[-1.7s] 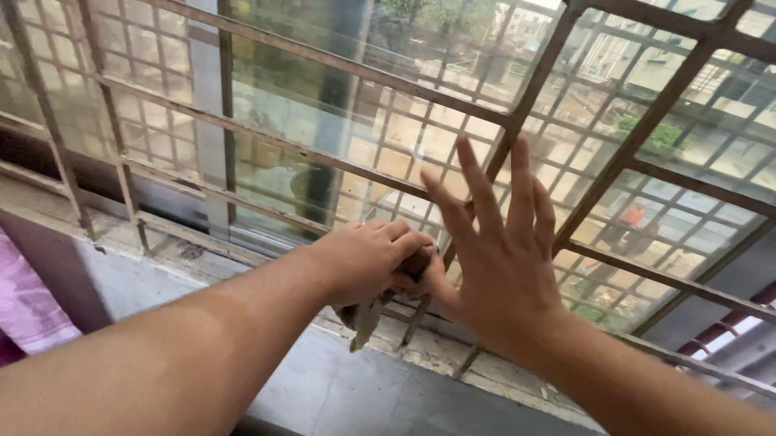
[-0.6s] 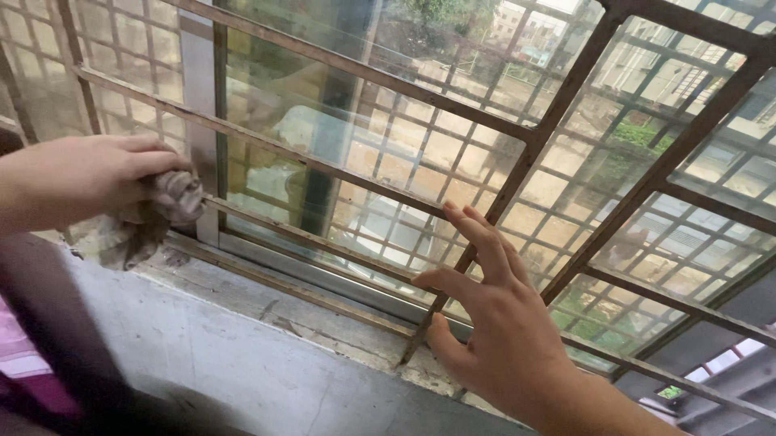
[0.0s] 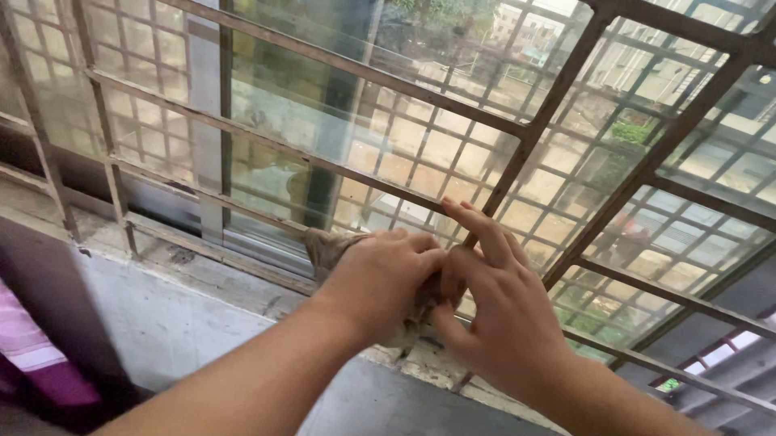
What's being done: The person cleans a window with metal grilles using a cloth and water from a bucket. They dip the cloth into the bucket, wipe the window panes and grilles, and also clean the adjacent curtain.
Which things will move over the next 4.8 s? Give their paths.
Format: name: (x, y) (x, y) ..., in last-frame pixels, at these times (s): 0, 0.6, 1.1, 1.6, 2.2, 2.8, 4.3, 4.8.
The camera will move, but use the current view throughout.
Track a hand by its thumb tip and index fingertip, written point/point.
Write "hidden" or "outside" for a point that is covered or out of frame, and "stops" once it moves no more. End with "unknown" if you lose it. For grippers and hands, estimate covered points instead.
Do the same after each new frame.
grey-brown cleaning cloth: (333, 257) (294, 277) (350, 312) (331, 326) (159, 266) (382, 354) (350, 321) (383, 296)
left hand: (430, 286)/(441, 267) (275, 246)/(274, 221) (415, 337)/(421, 289) (316, 300)/(345, 273) (148, 246)/(175, 225) (378, 339)/(398, 301) (326, 315)/(344, 277) (365, 233)/(380, 244)
right hand: (447, 306)/(451, 290) (441, 298)/(444, 290) (443, 305)/(444, 294) (446, 315)/(428, 287) (440, 317)/(427, 291) (437, 318)/(426, 292) (435, 320)/(421, 295) (380, 337)/(406, 265)

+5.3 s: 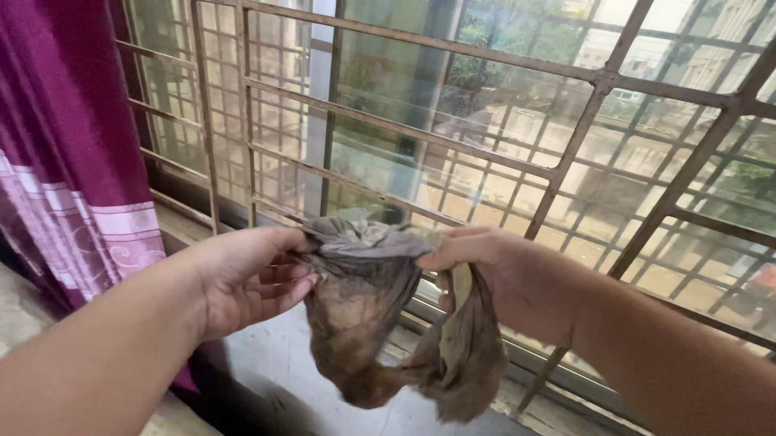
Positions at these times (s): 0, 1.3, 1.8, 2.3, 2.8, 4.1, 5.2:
grey-brown cleaning cloth: (388, 303) (391, 293) (467, 279) (541, 314) (508, 346) (347, 384) outside
left hand: (310, 244)/(311, 254) (343, 276)/(413, 282) (402, 262)/(467, 269) (404, 347)/(453, 352) (409, 358)/(464, 371) (174, 367)/(168, 374) outside
right hand: (428, 253)/(423, 258) (434, 164)/(423, 165) (575, 147)/(559, 154) (647, 180)/(618, 177) (638, 216)/(615, 212) (481, 307)/(442, 264) outside

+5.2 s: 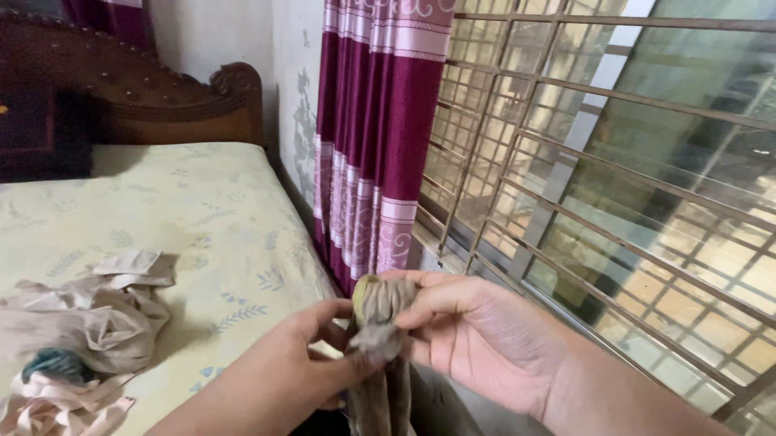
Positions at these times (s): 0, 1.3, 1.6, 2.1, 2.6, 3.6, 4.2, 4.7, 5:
grey-brown cleaning cloth: (381, 345) (431, 297) (569, 285) outside outside outside outside hidden hidden
left hand: (367, 367)/(359, 332) (304, 253)/(305, 270) (526, 127)/(494, 150) outside outside (774, 139)/(739, 209) outside unknown
right hand: (406, 308)/(372, 279) (457, 248)/(425, 221) (611, 177)/(581, 157) outside outside outside outside unknown

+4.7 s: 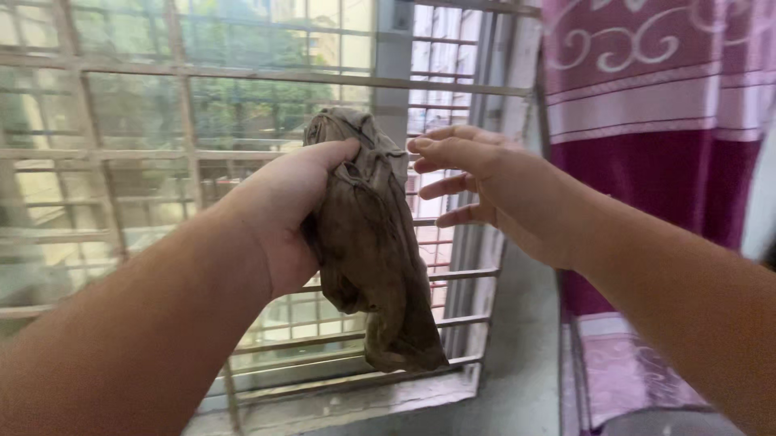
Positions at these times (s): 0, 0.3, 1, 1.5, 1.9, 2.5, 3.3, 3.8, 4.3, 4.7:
grey-brown cleaning cloth: (370, 236) (515, 222) (646, 240) (638, 229) (552, 177) (438, 158) (464, 138) (509, 22) (454, 29) (274, 30)
magenta and pink patterned curtain: (655, 182) (655, 182) (677, 164) (654, 124) (593, 55) (527, 32) (570, 140) (608, 89) (598, 28) (511, 31)
left hand: (349, 136)/(383, 165) (502, 119)/(528, 147) (734, 144)/(640, 188) (679, 130)/(593, 144) (607, 43)/(571, 52) outside/(410, 3) (544, 45)/(475, 58) outside outside outside
right hand: (418, 148)/(405, 156) (636, 90)/(603, 95) (696, 256)/(683, 202) (670, 151)/(646, 139) (607, 76)/(580, 52) (541, 47)/(507, 8) (623, 91)/(599, 96) outside outside outside

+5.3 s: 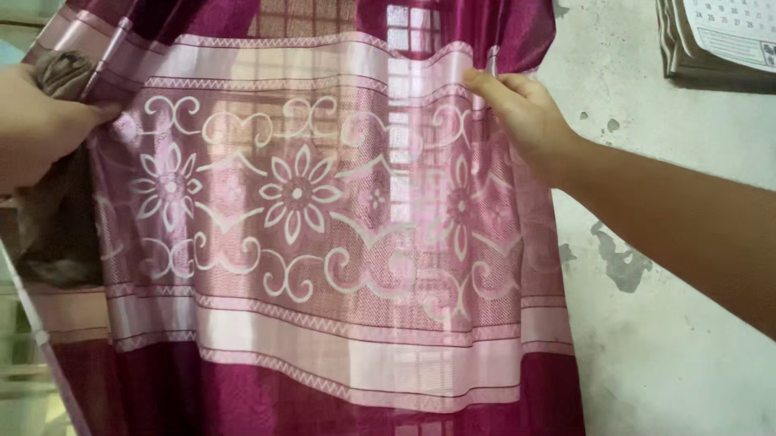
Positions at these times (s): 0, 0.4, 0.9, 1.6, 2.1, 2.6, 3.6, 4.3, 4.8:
grey-brown cleaning cloth: (61, 194) (128, 224) (187, 218) (210, 324) outside outside outside outside outside
magenta and pink patterned curtain: (321, 212) (346, 230) (404, 214) (229, 308) stops
left hand: (111, 109)/(83, 100) (186, 143)/(142, 135) (238, 129)/(201, 118) (261, 229)/(253, 219) (77, 388)/(84, 371) (26, 399)/(56, 368) (86, 323)/(100, 317) outside unknown
right hand: (474, 75)/(469, 92) (472, 86)/(470, 108) (522, 121)/(523, 114) (425, 195)/(458, 129) (241, 259)/(279, 164) (231, 429)/(189, 370) outside/(205, 411) outside unknown

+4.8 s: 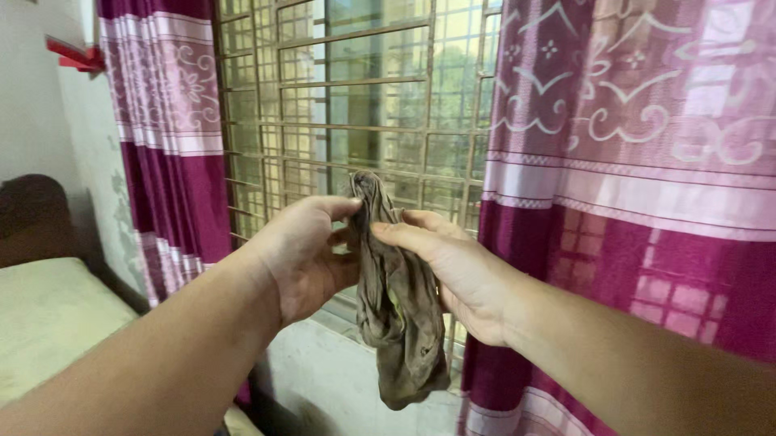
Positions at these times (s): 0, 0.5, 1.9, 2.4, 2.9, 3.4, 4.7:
grey-brown cleaning cloth: (395, 297) (279, 302) (206, 395) (272, 431) outside outside (213, 302)
black plastic bucket: hidden outside outside outside outside outside (37, 314)
left hand: (349, 196)/(376, 211) (245, 245)/(269, 255) outside outside outside outside (6, 297)/(16, 302)
right hand: (381, 222)/(378, 226) (305, 244)/(285, 256) (224, 347)/(200, 371) (259, 401)/(261, 400) outside outside (177, 268)/(173, 275)

